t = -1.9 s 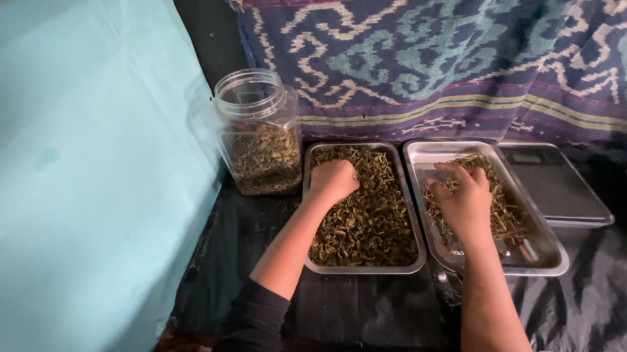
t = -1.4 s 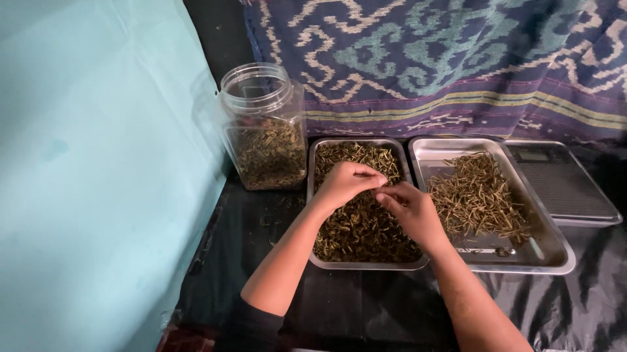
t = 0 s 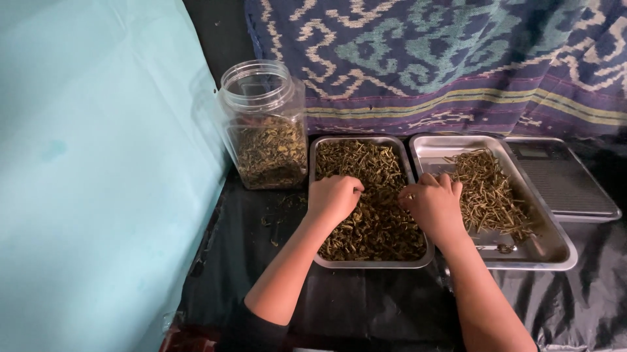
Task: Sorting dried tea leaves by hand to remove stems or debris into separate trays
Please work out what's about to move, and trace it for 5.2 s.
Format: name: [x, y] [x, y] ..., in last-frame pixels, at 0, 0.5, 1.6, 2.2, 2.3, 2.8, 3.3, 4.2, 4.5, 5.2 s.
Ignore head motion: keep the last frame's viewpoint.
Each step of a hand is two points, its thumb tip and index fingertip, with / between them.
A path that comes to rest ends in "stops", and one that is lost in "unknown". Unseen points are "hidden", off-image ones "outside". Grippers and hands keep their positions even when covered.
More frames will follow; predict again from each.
left hand: [358, 192]/[360, 193] [375, 205]/[373, 199] [374, 201]/[375, 201] [366, 191]/[367, 192] [365, 190]/[365, 192] [363, 186]/[365, 184] [362, 189]/[365, 187] [378, 198]/[380, 193] [380, 197]/[384, 195] [373, 184]/[376, 184]
right hand: [402, 202]/[405, 199] [392, 195]/[398, 196] [425, 189]/[433, 190] [371, 222]/[380, 214] [374, 218]/[382, 211] [462, 195]/[457, 178] [400, 207]/[401, 202] [389, 198]/[394, 197] [387, 195]/[387, 197] [388, 200]/[385, 187]

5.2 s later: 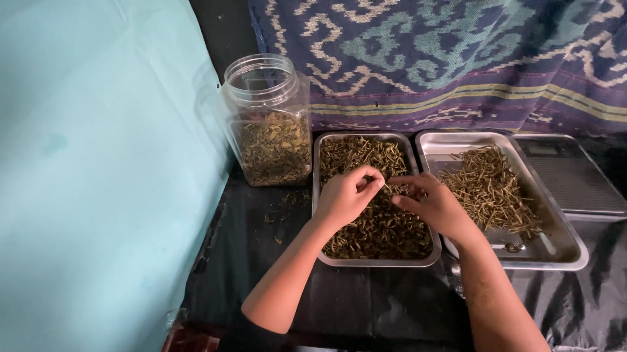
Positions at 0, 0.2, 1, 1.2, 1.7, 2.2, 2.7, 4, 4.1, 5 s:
thin dried tea stem: hidden hidden hidden hidden hidden hidden hidden [395, 198] [394, 202] [427, 182]
left hand: [379, 181]/[382, 181] [384, 187]/[387, 187] [366, 181]/[372, 180] [368, 183]/[373, 182] [378, 192]/[381, 188] [378, 188]/[379, 187] [371, 196]/[372, 196] [366, 207]/[365, 208] [370, 205]/[370, 206] [379, 195]/[382, 196]
right hand: [394, 198]/[391, 183] [392, 198]/[392, 192] [412, 203]/[411, 193] [411, 203]/[412, 195] [400, 198]/[400, 191] [402, 193]/[405, 187] [449, 182]/[452, 172] [398, 185]/[398, 188] [396, 188]/[397, 189] [444, 172]/[449, 172]

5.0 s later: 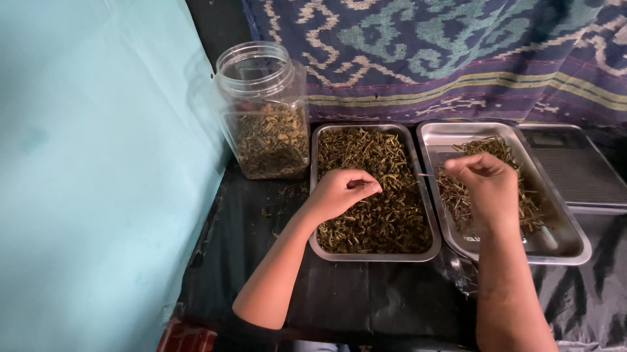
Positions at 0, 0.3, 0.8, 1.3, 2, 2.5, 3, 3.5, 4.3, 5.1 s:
pinch of dried tea leaves: hidden hidden hidden hidden hidden hidden hidden hidden [378, 201] [384, 187]
left hand: [379, 189]/[383, 190] [373, 193]/[378, 193] [359, 194]/[361, 192] [363, 194]/[362, 192] [373, 207]/[363, 200] [371, 207]/[360, 198] [364, 196]/[361, 196] [366, 199]/[367, 198] [374, 204]/[373, 199] [388, 190]/[384, 188]
right hand: [447, 165]/[451, 165] [471, 162]/[485, 147] [389, 221]/[391, 204] [393, 214]/[398, 201] [395, 207]/[396, 201] [393, 207]/[393, 201] [393, 205]/[392, 201] [395, 195]/[388, 185] [391, 208]/[392, 201] [400, 181]/[392, 178]

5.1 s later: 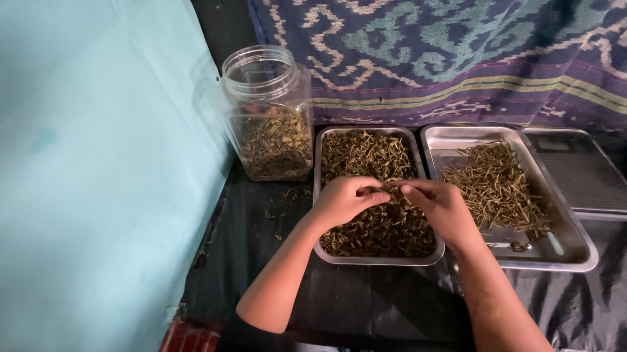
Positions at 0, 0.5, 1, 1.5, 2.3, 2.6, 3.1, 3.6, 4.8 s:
pinch of dried tea leaves: [386, 190] [350, 144] [249, 58] [265, 65] hidden hidden hidden hidden hidden
pinch of dried tea leaves: hidden hidden hidden hidden hidden hidden hidden [373, 207] [309, 113]
left hand: [390, 194]/[386, 191] [350, 149]/[342, 140] [246, 66]/[239, 53] [262, 69]/[258, 76] [363, 186]/[366, 181] [368, 198]/[376, 197] [376, 216]/[373, 214] [377, 208]/[372, 210] [306, 120]/[302, 116]
right hand: [402, 184]/[394, 181] [412, 177]/[406, 169] [408, 181]/[400, 169] [409, 184]/[401, 171] [412, 190]/[403, 181] [410, 185]/[406, 181] [412, 185]/[408, 179] [407, 186]/[404, 180] [406, 190]/[400, 182]

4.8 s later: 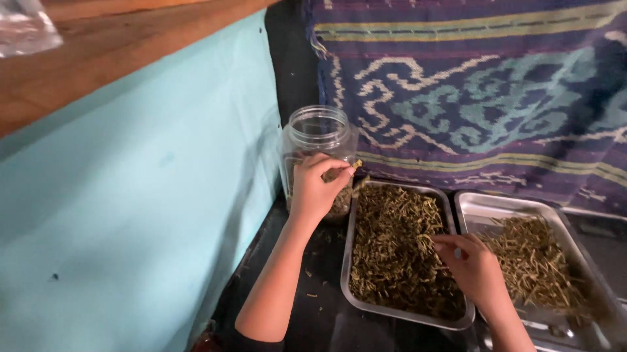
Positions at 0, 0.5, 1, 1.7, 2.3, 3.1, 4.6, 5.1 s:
pinch of dried tea leaves: [357, 164] [319, 121] hidden hidden hidden hidden hidden hidden
left hand: [353, 169]/[350, 166] [313, 122]/[315, 126] [336, 205]/[341, 206] [331, 233]/[332, 235] [327, 121]/[329, 117] [405, 250]/[411, 246] [406, 241]/[405, 242] [406, 265]/[403, 259]
right hand: [439, 247]/[433, 239] [437, 253]/[430, 241] [445, 252]/[438, 241] [443, 252]/[435, 240] [439, 251]/[432, 239] [446, 264]/[441, 248] [424, 246]/[425, 240] [523, 255]/[517, 249]

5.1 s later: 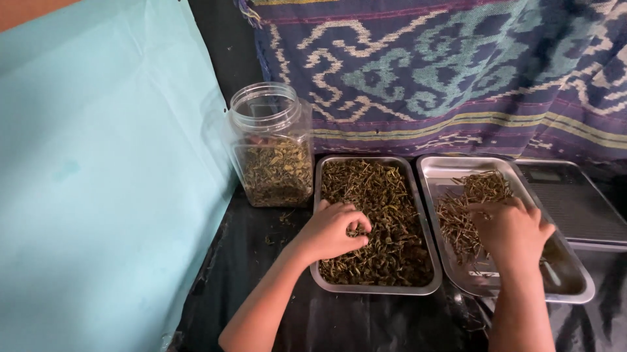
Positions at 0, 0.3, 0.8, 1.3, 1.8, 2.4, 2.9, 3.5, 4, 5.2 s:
dried tea leaf sprig: hidden hidden [366, 240] [376, 233] [370, 246] [377, 230] [379, 231] hidden hidden hidden
left hand: [369, 240]/[366, 233] [355, 263]/[346, 258] [363, 237]/[358, 239] [373, 231]/[372, 227] [365, 247]/[359, 247] [376, 232]/[366, 230] [380, 234]/[372, 227] [364, 226]/[360, 224] [388, 248]/[387, 240] [379, 224]/[377, 221]
right hand: [477, 212]/[471, 207] [463, 214]/[461, 185] [406, 222]/[401, 216] [376, 237]/[377, 235] [383, 234]/[389, 234] [380, 230]/[376, 230] [377, 238]/[378, 239] [399, 220]/[401, 219] [404, 217]/[408, 216] [396, 224]/[400, 222]

